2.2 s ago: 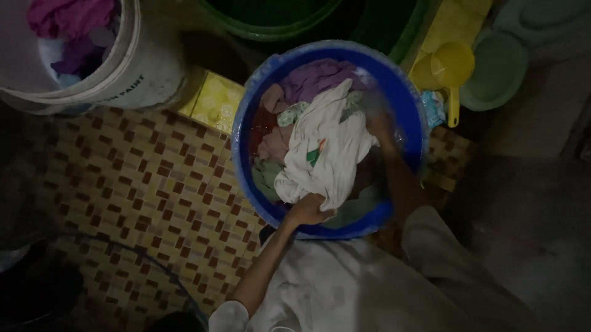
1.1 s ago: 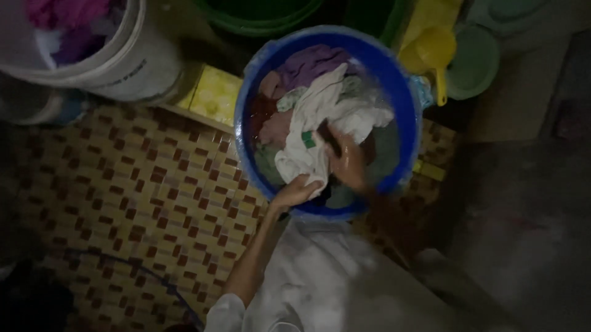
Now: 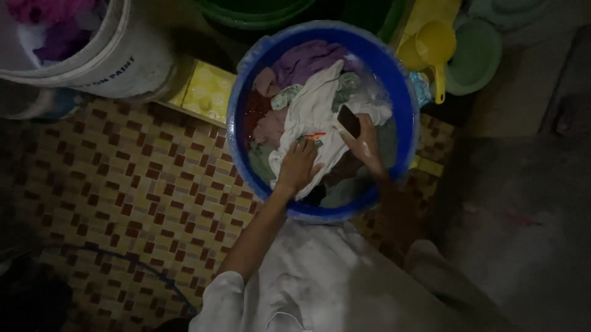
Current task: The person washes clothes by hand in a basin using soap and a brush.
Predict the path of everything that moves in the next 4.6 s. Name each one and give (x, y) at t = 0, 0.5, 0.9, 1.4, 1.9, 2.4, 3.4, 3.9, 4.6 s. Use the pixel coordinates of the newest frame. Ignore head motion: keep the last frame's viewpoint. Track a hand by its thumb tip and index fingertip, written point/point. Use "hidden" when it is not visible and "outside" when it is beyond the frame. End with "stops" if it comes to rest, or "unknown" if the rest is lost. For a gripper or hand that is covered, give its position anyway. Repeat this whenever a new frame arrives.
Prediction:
white garment with green and orange print: (312, 122) (312, 131) (312, 128) (319, 123) (316, 132) (310, 131) (306, 130) (308, 128) (303, 136)
scrub brush: (346, 122) (345, 121) (343, 116) (405, 82) (368, 161) (365, 85) (324, 127) (361, 119) (312, 141)
left hand: (322, 165)/(315, 145) (293, 147)/(288, 145) (285, 139)/(283, 139) (274, 97)/(268, 88) (265, 131)/(263, 128) (311, 161)/(315, 155) (293, 149)/(295, 153) (289, 154)/(293, 157) (286, 159)/(287, 163)
right hand: (341, 129)/(352, 117) (344, 133)/(352, 114) (344, 129)/(352, 105) (392, 97)/(410, 74) (364, 172)/(374, 149) (360, 91)/(373, 80) (318, 135)/(318, 119) (341, 130)/(347, 111) (360, 129)/(369, 109)

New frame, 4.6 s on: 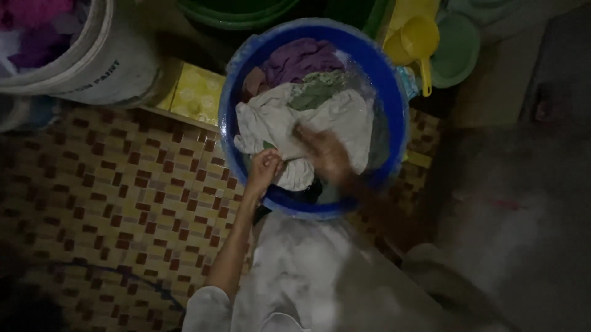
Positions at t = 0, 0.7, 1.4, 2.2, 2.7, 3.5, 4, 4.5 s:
white garment with green and orange print: (295, 132) (310, 126) (311, 128) (294, 137) (292, 138) (310, 128) (307, 110) (308, 125)
scrub brush: (305, 136) (359, 72) (362, 85) (353, 131) (344, 110) (353, 76) (378, 103) (363, 93)
left hand: (279, 155)/(281, 160) (298, 112)/(300, 109) (308, 109)/(308, 114) (243, 122)/(247, 123) (234, 120)/(235, 129) (261, 122)/(253, 108) (263, 127)/(267, 105) (302, 135)/(293, 132)
right hand: (351, 122)/(359, 101) (355, 78)/(369, 58) (352, 89)/(343, 89) (331, 125)/(336, 105) (334, 121)/(339, 101) (350, 93)/(359, 66) (365, 113)/(383, 96) (354, 103)/(371, 93)

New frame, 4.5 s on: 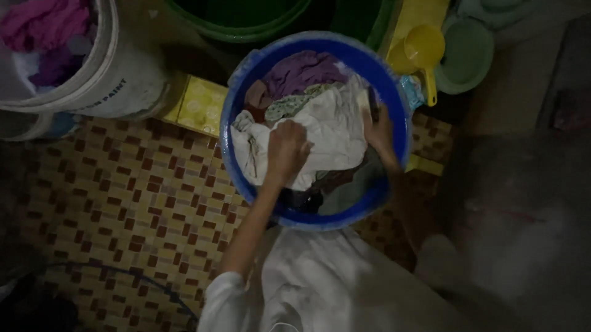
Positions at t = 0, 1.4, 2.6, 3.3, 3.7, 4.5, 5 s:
white garment with green and orange print: (312, 136) (293, 142) (307, 145) (307, 142) (299, 149) (297, 147) (296, 141)
scrub brush: (368, 103) (308, 126) (370, 94) (371, 94) (314, 123) (305, 122) (335, 110)
left hand: (306, 146)/(297, 143) (281, 155)/(270, 161) (296, 161)/(290, 155) (288, 127)/(282, 130) (267, 124)/(282, 123) (262, 125)/(271, 133) (246, 125)/(254, 137)
right hand: (360, 113)/(377, 103) (315, 141)/(307, 123) (365, 103)/(379, 85) (354, 107)/(361, 89) (338, 129)/(335, 119) (296, 124)/(300, 108) (324, 127)/(326, 109)

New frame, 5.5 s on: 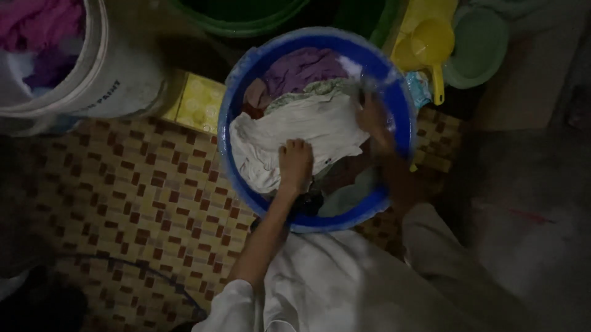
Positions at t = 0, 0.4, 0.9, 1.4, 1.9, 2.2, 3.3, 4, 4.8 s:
white garment with green and orange print: (295, 136) (292, 135) (291, 132) (273, 141) (304, 106) (329, 78) (278, 116) (295, 132) (303, 132)
scrub brush: (362, 98) (345, 116) (362, 93) (368, 103) stops
left hand: (305, 153)/(305, 144) (298, 141)/(299, 147) (278, 135)/(283, 137) (291, 141)/(292, 146) (291, 108)/(281, 88) (300, 68)/(297, 59) (299, 121)/(304, 120) (290, 115)/(298, 111) (280, 117)/(297, 110)
right hand: (356, 106)/(366, 84) (348, 115)/(355, 102) (355, 104)/(369, 85) (302, 130)/(293, 110) (333, 94)/(335, 64) (378, 103)/(380, 85) (318, 109)/(319, 126) (313, 159)/(309, 151) (326, 142)/(322, 146)

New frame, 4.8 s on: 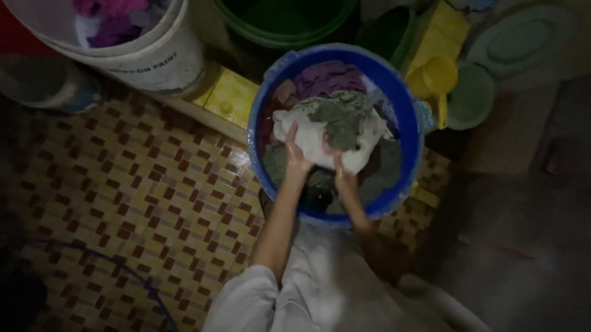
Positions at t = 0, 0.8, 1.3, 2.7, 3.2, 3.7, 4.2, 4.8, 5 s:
white garment with green and orange print: (319, 141) (330, 136) (332, 150) (367, 115) (341, 127) (335, 166) (316, 152) (300, 138) (302, 139)
left hand: (301, 122)/(318, 119) (304, 129)/(315, 123) (318, 132)/(316, 126) (361, 140)/(362, 94) (319, 135)/(318, 125) (324, 134)/(326, 135) (324, 139)/(314, 136) (315, 124)/(303, 120) (298, 119)/(288, 109)
right hand: (338, 154)/(333, 158) (336, 142)/(330, 137) (328, 150)/(336, 144) (348, 120)/(373, 98) (381, 117)/(364, 113) (358, 151)/(328, 143) (301, 161)/(309, 141) (303, 146)/(307, 135) (295, 154)/(297, 145)

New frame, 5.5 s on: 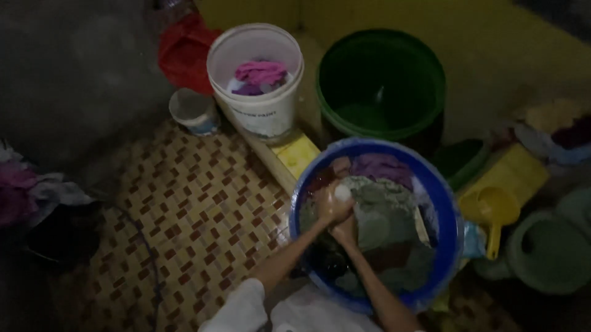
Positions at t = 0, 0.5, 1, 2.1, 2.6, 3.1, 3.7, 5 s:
white garment with green and orange print: (343, 196) (306, 115) (278, 77) (269, 95) stops
olive green garment: (380, 221) (380, 221) (380, 221) (380, 221) (380, 221) (380, 221) (371, 237) (360, 209)
pale green patterned cloth: (380, 187) hidden hidden (376, 209) (368, 247) (386, 221) (388, 207) hidden
dark grey garment: hidden hidden hidden (345, 282) (345, 282) (345, 282) (345, 282) (389, 219)
left hand: (353, 197)/(345, 181) (305, 101)/(295, 96) (270, 87)/(269, 85) (346, 202)/(347, 192) (341, 239)/(333, 229) (365, 245)/(367, 222) (360, 225)/(363, 206) (378, 199)/(376, 178)
right hand: (326, 217)/(333, 212) (306, 131)/(320, 119) (287, 74)/(288, 65) (364, 211)/(371, 203) (365, 252)/(372, 247) (409, 232)/(419, 219) (367, 273)/(365, 255) (446, 205)/(444, 201)

